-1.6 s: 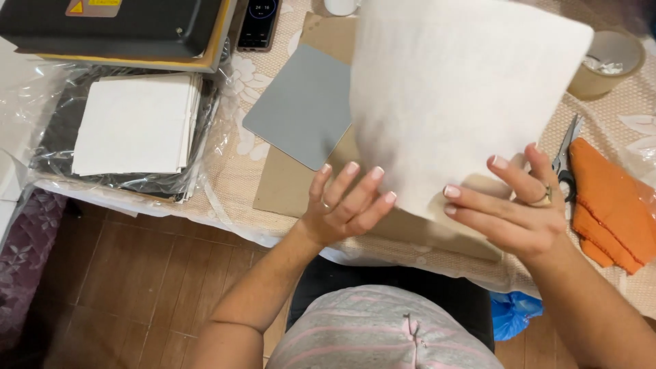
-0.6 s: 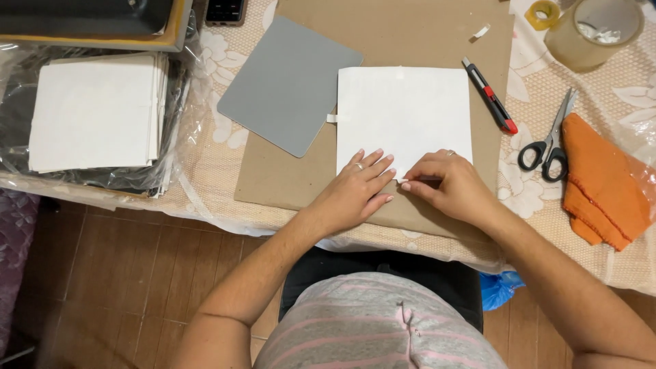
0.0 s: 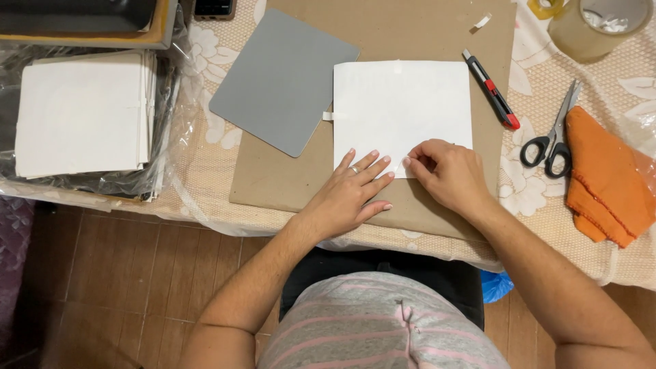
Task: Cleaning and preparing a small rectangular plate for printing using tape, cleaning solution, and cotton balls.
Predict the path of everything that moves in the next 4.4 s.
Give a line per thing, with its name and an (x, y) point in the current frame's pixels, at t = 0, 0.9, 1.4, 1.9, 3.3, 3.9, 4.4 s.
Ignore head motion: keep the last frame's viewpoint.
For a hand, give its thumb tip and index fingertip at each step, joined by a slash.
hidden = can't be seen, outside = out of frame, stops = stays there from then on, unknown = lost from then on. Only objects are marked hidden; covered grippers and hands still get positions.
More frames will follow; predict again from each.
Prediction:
white transfer paper with printed design: (403, 119) (403, 119) (403, 119) (402, 120) (421, 111) stops
small white tape strip: (406, 164) (417, 139) (484, 26) hidden hidden hidden hidden
small white tape strip: (329, 116) (329, 116) (329, 116) (329, 116) (397, 179) (397, 171) (401, 163)
left hand: (391, 206)/(395, 176) (391, 204)/(395, 175) (384, 197)/(386, 172) (358, 71)/(361, 51) (368, 131)/(363, 125) (404, 214)/(389, 167) (404, 218)/(389, 167)
right hand: (413, 162)/(413, 162) (434, 127)/(433, 131) (495, 32)/(488, 30) (430, 150)/(448, 109) (400, 180)/(402, 179) (405, 168)/(407, 165) (408, 160)/(409, 159)

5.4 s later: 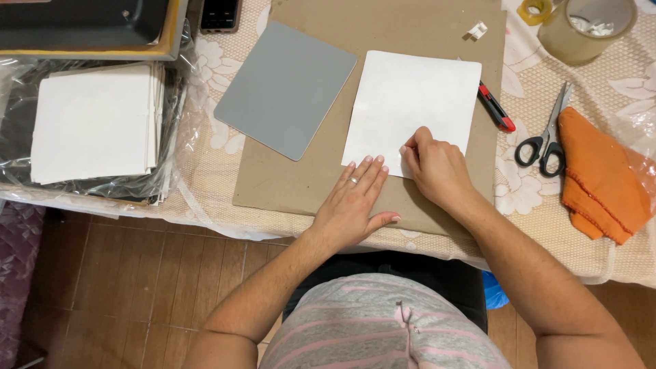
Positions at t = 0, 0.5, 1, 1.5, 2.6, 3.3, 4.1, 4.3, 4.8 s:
white transfer paper with printed design: (412, 116) (412, 116) (412, 116) (412, 116) (421, 128) (407, 115) (416, 120) stops
small white tape strip: (402, 156) (403, 151) (410, 142) (474, 34) hidden hidden hidden hidden hidden
small white tape strip: (363, 65) (363, 65) (363, 65) (363, 65) hidden (383, 166) (393, 165) (393, 161) (398, 154)
left hand: (402, 217)/(387, 170) (402, 216)/(387, 169) (402, 215)/(387, 168) (396, 212)/(387, 169) (368, 148)/(372, 121) (374, 143)/(366, 140) (396, 204)/(388, 164) (402, 212)/(385, 164) (403, 212)/(385, 165)
right hand: (408, 148)/(412, 151) (408, 143)/(414, 146) (421, 131)/(423, 132) (484, 23)/(479, 26) (466, 112)/(470, 83) (393, 167)/(390, 157) (400, 167)/(398, 169) (401, 162)/(401, 161) (400, 157)/(405, 158)

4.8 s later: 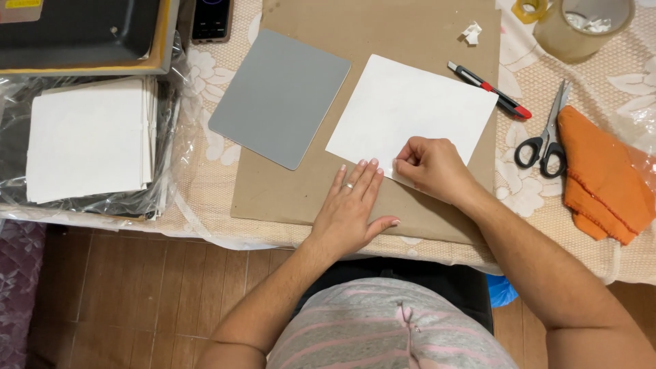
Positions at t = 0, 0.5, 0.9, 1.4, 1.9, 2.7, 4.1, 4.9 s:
white transfer paper with printed design: (411, 125) (411, 125) (411, 125) (411, 125) (411, 125) (411, 125) (403, 131) (430, 97)
small white tape strip: (394, 165) (398, 159) (399, 157) (400, 154) (401, 152) (403, 140) hidden hidden
left hand: (401, 220)/(382, 172) (402, 220)/(382, 172) (402, 219)/(382, 172) (402, 218)/(382, 172) (403, 218)/(382, 171) (402, 218)/(383, 172) (393, 218)/(370, 160) (264, 152)/(328, 172)
right hand: (397, 164)/(402, 164) (403, 159)/(405, 161) (405, 156)/(408, 159) (407, 154)/(409, 157) (409, 151)/(409, 154) (423, 130)/(420, 130) (483, 122)/(461, 123) (487, 150)/(500, 180)

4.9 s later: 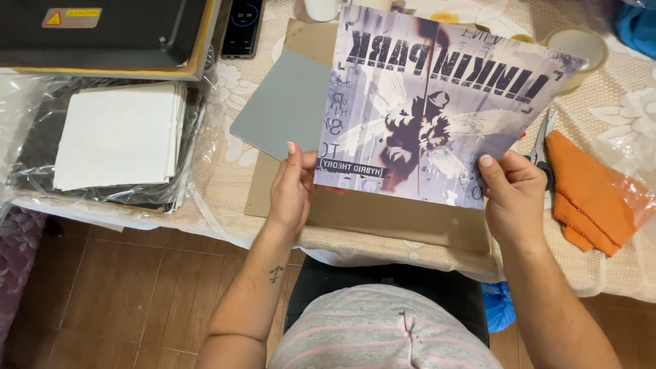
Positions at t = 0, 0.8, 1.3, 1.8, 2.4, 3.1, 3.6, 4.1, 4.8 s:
white transfer paper with printed design: (436, 108) outside outside outside hidden hidden hidden hidden hidden
clump of white tape scraps: (470, 63) (470, 63) (470, 63) (470, 63) (470, 63) (474, 55) (425, 119) (423, 125) (423, 131)
left hand: (290, 144)/(344, 168) (381, 124)/(386, 111) (390, 145)/(393, 127) (389, 144)/(392, 128) (384, 138)/(390, 135) (383, 137)/(388, 133) (424, 127)/(416, 108) (424, 128)/(424, 113) (425, 135)/(423, 129)
right hand: (484, 157)/(496, 184) outside unknown

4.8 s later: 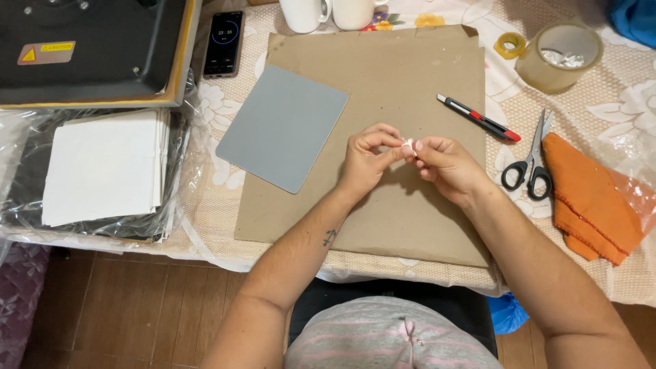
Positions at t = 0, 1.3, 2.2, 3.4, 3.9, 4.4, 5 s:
gray rectangular plate: (282, 129) (282, 129) (282, 129) (287, 127) (308, 100) (353, 129) (355, 131)
left hand: (411, 153)/(408, 147) (413, 149)/(418, 137) (412, 160)/(411, 125) (261, 120)/(235, 101) (269, 103)/(266, 81) (296, 122)/(301, 94) (256, 99)/(293, 100)
right hand: (413, 145)/(413, 153) (417, 135)/(401, 132) (564, 51)/(569, 53) (450, 120)/(468, 146) (395, 159)/(386, 125) (422, 166)/(405, 131) (462, 120)/(402, 125)

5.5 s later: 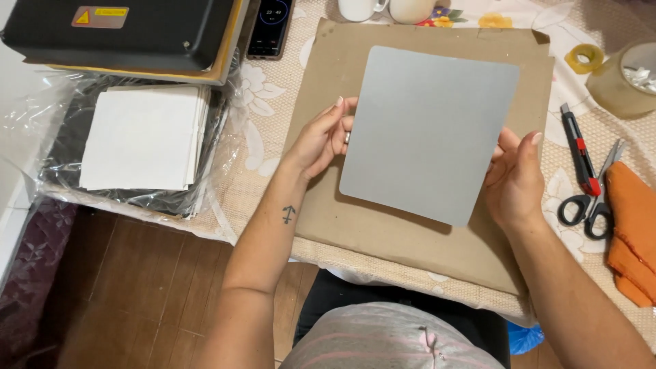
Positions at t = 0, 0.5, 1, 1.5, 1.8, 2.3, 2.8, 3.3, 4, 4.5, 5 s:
gray rectangular plate: (428, 135) (411, 148) (411, 153) stops
clear bottle with green cap: hidden hidden hidden hidden hidden (170, 236) (542, 105) (516, 119) (539, 98) stops
white cotton ball: hidden hidden hidden hidden hidden (156, 289) (156, 289) (156, 289) (414, 114) (435, 156) (435, 158)
left hand: (343, 99)/(368, 105) (346, 102)/(369, 110) (323, 95)/(338, 93) (313, 93)/(329, 90) (312, 95)/(329, 91) (287, 105)/(315, 81) (207, 172)/(236, 180) (207, 213)/(218, 216) (392, 115)/(399, 96) (425, 164)/(432, 137) (427, 158)/(426, 146)
right hand: (538, 134)/(472, 122) (492, 132)/(501, 142) (421, 148)/(400, 141) (219, 211)/(197, 218) (205, 234)/(222, 245) (173, 282)/(157, 197) (509, 116)/(539, 81) (489, 125)/(530, 96) (502, 127)/(604, 96) (433, 163)/(441, 149) (455, 147)/(455, 147)

